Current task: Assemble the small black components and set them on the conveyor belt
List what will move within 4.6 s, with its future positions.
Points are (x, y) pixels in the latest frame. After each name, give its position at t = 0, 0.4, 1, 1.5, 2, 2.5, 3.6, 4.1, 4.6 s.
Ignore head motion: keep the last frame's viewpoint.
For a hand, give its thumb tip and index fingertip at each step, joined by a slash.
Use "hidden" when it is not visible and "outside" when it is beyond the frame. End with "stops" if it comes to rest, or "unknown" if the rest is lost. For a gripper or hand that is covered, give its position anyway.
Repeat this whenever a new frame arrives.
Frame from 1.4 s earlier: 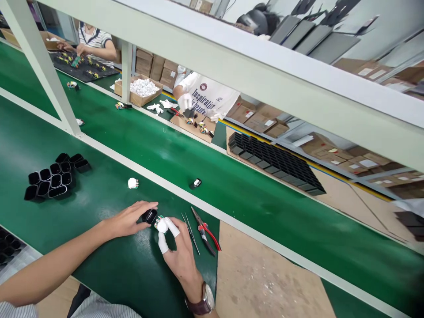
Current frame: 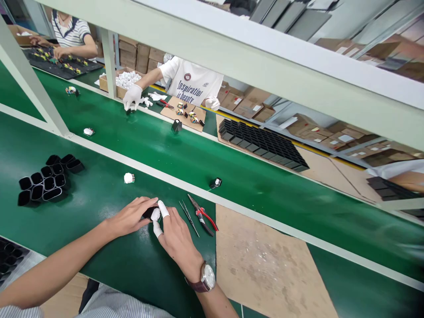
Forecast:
black plastic housing: (148, 213) (147, 213) (155, 215) (167, 221) (188, 207) (193, 169) stops
white-capped circuit module: (156, 214) (155, 211) (158, 214) (169, 217) (187, 202) (195, 166) stops
black plastic housing: hidden hidden hidden hidden hidden hidden (101, 187) (143, 206) (144, 207)
white-capped circuit module: (88, 132) (88, 132) (88, 132) (88, 132) (88, 132) hidden (156, 212) (161, 237) (167, 215)
left hand: (149, 218)/(158, 199) (149, 221)/(158, 196) (151, 219)/(155, 219) (154, 221)/(155, 221) (158, 193)/(153, 190) (142, 155)/(144, 143) (108, 186)/(106, 189) (152, 214)/(148, 205) (148, 216)/(154, 196)
right hand: (159, 220)/(156, 203) (158, 223)/(156, 215) (160, 223)/(153, 212) (165, 217)/(161, 205) (171, 215)/(167, 206) (172, 214)/(166, 206) (148, 204)/(150, 197) (161, 225)/(157, 210) (165, 222)/(165, 209)

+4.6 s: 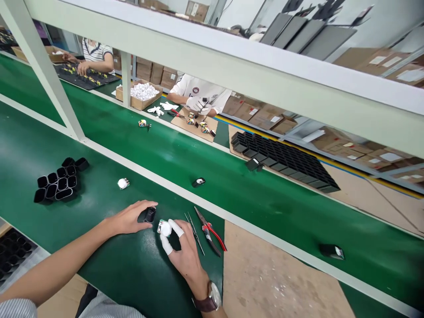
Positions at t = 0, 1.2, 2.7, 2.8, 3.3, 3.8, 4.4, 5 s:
black plastic housing: (148, 215) (146, 237) (142, 234) (148, 233) (150, 231) (145, 227) (167, 231) (193, 226)
white-capped circuit module: (164, 229) (148, 260) (149, 234) (153, 235) (154, 233) (153, 229) (171, 233) hidden
metal tweezers: (195, 234) (195, 234) (191, 226) (187, 230) (173, 231) (172, 231) (185, 230) (189, 230)
left hand: (151, 225)/(158, 205) (155, 232)/(157, 220) (152, 232)/(153, 228) (152, 228)/(153, 231) (153, 228)/(155, 231) (153, 230)/(159, 221) (153, 232)/(160, 229) (154, 204)/(151, 207)
right hand: (167, 234)/(168, 219) (159, 238)/(162, 219) (194, 233)/(193, 222) (191, 234)/(186, 223) (179, 238)/(173, 240) (180, 241)/(171, 241) (188, 232)/(181, 222) (175, 230)/(170, 220)

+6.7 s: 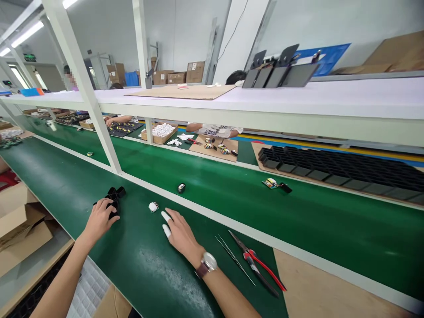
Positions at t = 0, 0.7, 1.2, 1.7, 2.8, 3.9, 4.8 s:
black plastic housing: (111, 208) (143, 225) (181, 230) (177, 229) (177, 236) (179, 237) (181, 234)
white-capped circuit module: (153, 207) (194, 250) (201, 252) (198, 245) (184, 242) (185, 242) (188, 238)
metal tweezers: (235, 260) (235, 260) (235, 260) (235, 260) (235, 260) (235, 260) (223, 255)
left hand: (119, 215)/(115, 213) (149, 229)/(147, 230) (186, 253)/(183, 229) (186, 259)/(189, 226) (186, 256)/(191, 241) (189, 260)/(193, 244) (187, 250)/(189, 250)
right hand: (168, 224)/(162, 214) (204, 259)/(189, 236) (210, 263)/(201, 246) (205, 257)/(200, 240) (191, 255)/(189, 235) (192, 259)/(188, 250) (229, 263)/(217, 249)

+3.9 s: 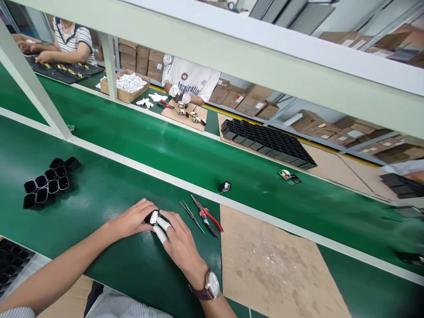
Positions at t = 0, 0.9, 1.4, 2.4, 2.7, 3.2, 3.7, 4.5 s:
black plastic housing: (149, 217) (153, 219) (147, 215) (168, 217) (184, 204) (191, 178) (190, 168) (190, 168)
white-capped circuit module: (154, 217) (159, 216) (155, 215) (168, 214) (176, 198) (187, 173) (191, 166) (191, 166)
white-capped circuit module: (71, 128) (71, 128) (71, 128) (71, 128) (71, 128) (71, 128) (138, 153) (143, 193)
metal tweezers: (192, 216) (185, 216) (171, 218) (184, 212) (187, 213) (188, 213) (188, 209) (189, 215)
left hand: (156, 227)/(160, 212) (154, 219)/(156, 219) (152, 219)/(154, 207) (156, 217)/(156, 213) (149, 192)/(149, 192) (158, 173)/(156, 166) (135, 155)/(137, 149) (76, 164)/(73, 157)
right hand: (160, 228)/(156, 221) (190, 222)/(181, 212) (176, 224)/(169, 226) (181, 213)/(176, 204) (176, 220)/(168, 213) (169, 222)/(161, 217) (194, 218)/(184, 208) (175, 217)/(172, 208)

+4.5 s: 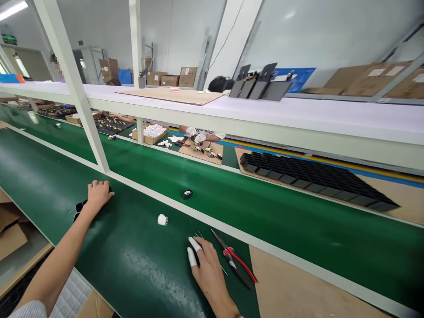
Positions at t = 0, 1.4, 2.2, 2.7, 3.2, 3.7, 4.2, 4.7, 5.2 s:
white-capped circuit module: (162, 220) (175, 252) (173, 252) (168, 247) (168, 245) stops
left hand: (113, 191)/(111, 185) (165, 259)/(170, 227) (167, 261)/(173, 241) (167, 260)/(175, 240) (167, 257)/(173, 240) (167, 256)/(173, 239) (168, 256)/(173, 243) (168, 255)/(174, 242) (167, 252)/(172, 240)
right hand: (193, 251)/(190, 239) (181, 260)/(175, 240) (179, 262)/(178, 241) (173, 258)/(171, 237) (172, 254)/(170, 231) (173, 255)/(171, 232) (172, 253)/(169, 232) (166, 256)/(165, 248) (209, 254)/(204, 244)

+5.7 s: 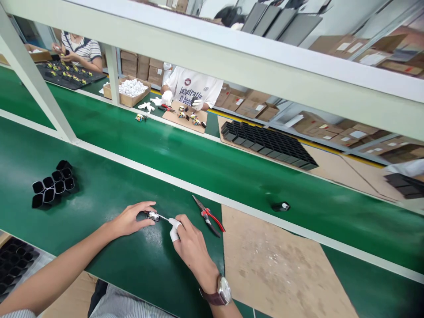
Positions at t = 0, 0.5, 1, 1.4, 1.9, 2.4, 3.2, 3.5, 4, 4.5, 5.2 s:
black plastic housing: (146, 216) (145, 214) (151, 217) (149, 216) (153, 215) (160, 212) (162, 203) (158, 160) (172, 161) stops
white-capped circuit module: (154, 216) (152, 214) (155, 217) (154, 216) (157, 213) (162, 209) (159, 167) (158, 156) (173, 159) stops
metal tweezers: (170, 222) (169, 220) (170, 221) (186, 222) (191, 224) (191, 224) (192, 217) (195, 210) (196, 210) (195, 211) (195, 213)
left hand: (153, 221)/(156, 203) (153, 222)/(156, 202) (152, 222)/(159, 217) (152, 222)/(154, 208) (150, 221)/(153, 221) (151, 222)/(155, 221) (145, 196)/(143, 196) (151, 162)/(146, 160) (165, 249)/(174, 239) (144, 202)/(149, 190) (79, 198)/(52, 166)
right hand: (179, 228)/(171, 228) (176, 226)/(168, 226) (179, 227)/(170, 224) (189, 225)/(182, 217) (159, 223)/(153, 212) (162, 224)/(157, 213) (195, 221)/(186, 214) (199, 218)/(190, 208) (199, 218)/(190, 210) (189, 222)/(186, 211) (182, 226)/(176, 217)

